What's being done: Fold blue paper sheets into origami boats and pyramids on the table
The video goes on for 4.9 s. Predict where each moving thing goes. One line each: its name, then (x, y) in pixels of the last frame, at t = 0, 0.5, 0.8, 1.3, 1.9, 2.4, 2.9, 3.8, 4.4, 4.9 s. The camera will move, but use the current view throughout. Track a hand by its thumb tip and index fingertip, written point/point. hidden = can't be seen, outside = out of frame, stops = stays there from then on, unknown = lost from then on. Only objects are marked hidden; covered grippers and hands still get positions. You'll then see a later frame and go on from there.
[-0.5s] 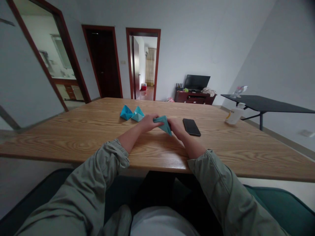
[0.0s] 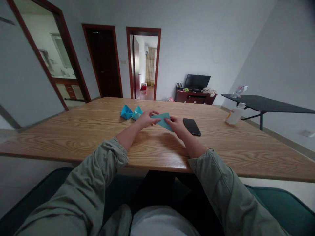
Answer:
light blue origami boat: (164, 121) (164, 123) (156, 123) (160, 117) (160, 117) (161, 119) (163, 118) (163, 120) (161, 120) (161, 118)
left hand: (161, 120)/(159, 115) (161, 117)/(157, 118) (157, 111)/(155, 114) (162, 118)/(160, 119) (163, 117)/(162, 119) (165, 122)/(165, 119) (165, 121)/(165, 117) (157, 121)/(162, 113) (159, 121)/(159, 111) (161, 123)/(160, 115)
right hand: (164, 118)/(162, 119) (167, 116)/(165, 120) (162, 122)/(161, 122) (166, 118)/(164, 118) (160, 122)/(162, 114) (160, 125)/(159, 117) (161, 123)/(160, 116) (169, 122)/(163, 114) (166, 123)/(161, 116) (163, 123)/(166, 113)

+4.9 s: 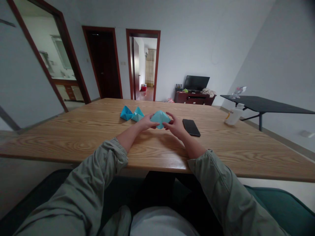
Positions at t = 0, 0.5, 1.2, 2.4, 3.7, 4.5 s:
light blue origami boat: (160, 119) (160, 128) stops
left hand: (161, 124)/(160, 116) (161, 125)/(160, 125) (154, 127)/(154, 125) (153, 128)/(152, 128) (154, 129)/(154, 128) (157, 124)/(155, 125)
right hand: (163, 124)/(165, 114) (162, 125)/(161, 121) (166, 128)/(166, 126) (165, 129)/(167, 127) (164, 126)/(167, 131) (163, 127)/(165, 131)

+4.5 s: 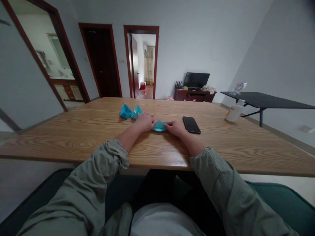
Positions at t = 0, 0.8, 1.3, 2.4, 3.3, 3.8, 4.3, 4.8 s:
light blue origami boat: (159, 127) (161, 128) (162, 128) (160, 126) (163, 122) (151, 95) (152, 117) (152, 117)
left hand: (157, 122)/(155, 123) (161, 121)/(163, 121) (161, 123)/(161, 124) (156, 116)/(157, 114) (159, 127)/(157, 127) (149, 108)/(149, 107) (149, 110)/(149, 106) (146, 114)/(147, 112)
right hand: (163, 125)/(165, 129) (164, 125)/(165, 129) (163, 126)/(165, 129) (166, 124)/(166, 123) (171, 119)/(175, 111) (171, 120)/(174, 112) (170, 121)/(173, 113) (169, 122)/(172, 114)

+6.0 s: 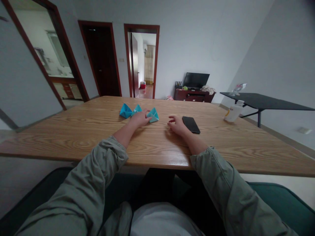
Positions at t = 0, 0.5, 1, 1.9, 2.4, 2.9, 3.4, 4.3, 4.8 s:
light blue origami boat: (153, 115) (153, 116) (152, 103) (157, 114) stops
darker blue origami boat: (125, 111) (125, 111) (125, 111) (127, 110) (138, 95) (166, 118) (165, 112) stops
left hand: (151, 118)/(150, 112) (151, 118)/(150, 117) (150, 114)/(150, 112) (129, 116)/(125, 115) (138, 105)/(136, 105) (157, 124)/(156, 121) (162, 110)/(160, 108) (153, 113)/(155, 109) (154, 113)/(155, 110)
right hand: (168, 123)/(169, 118) (168, 124)/(168, 119) (168, 124)/(167, 120) (167, 127)/(166, 125) (167, 119)/(167, 116) (178, 111)/(173, 111) (171, 111)/(170, 114) (172, 116)/(170, 114) (174, 116)/(172, 113)

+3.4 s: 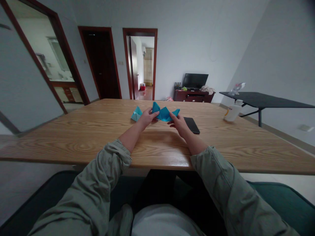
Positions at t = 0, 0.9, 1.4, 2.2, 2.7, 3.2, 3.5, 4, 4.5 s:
darker blue origami boat: (164, 114) (162, 116) (163, 116) (161, 117) (166, 116) (166, 119) (164, 119) (167, 119) (168, 120)
left hand: (161, 112)/(159, 110) (153, 115)/(155, 111) (154, 115)/(154, 112) (155, 115)/(154, 111) (156, 108)/(157, 105) (164, 119)/(162, 117) (161, 118)/(162, 117) (161, 115)/(161, 114) (166, 118)/(164, 115)
right hand: (170, 113)/(169, 115) (171, 117)/(169, 115) (173, 118)/(171, 114) (170, 116)/(166, 113) (170, 116)/(170, 115) (169, 117)/(167, 117) (170, 115)/(168, 118) (167, 117)/(167, 119) (166, 118)/(165, 119)

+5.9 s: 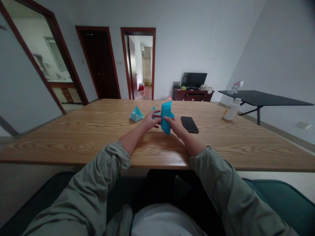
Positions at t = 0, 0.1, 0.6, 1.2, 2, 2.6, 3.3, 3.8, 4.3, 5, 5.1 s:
darker blue origami boat: (167, 117) (165, 117) (163, 114) (163, 113) (167, 107) (170, 114) (163, 116) (158, 117) (161, 117) (159, 123) (159, 123)
left hand: (163, 119)/(161, 112) (163, 120)/(161, 112) (161, 117)/(158, 108) (164, 121)/(161, 106) (155, 110)/(151, 103) (157, 110)/(157, 111) unknown
right hand: (164, 117)/(162, 116) (161, 120)/(159, 115) (164, 118)/(174, 107) (166, 117)/(168, 112) (166, 116)/(166, 115) (164, 120)/(164, 115) (172, 112)/(171, 109) (167, 116)/(167, 118) (174, 112)/(174, 114) stops

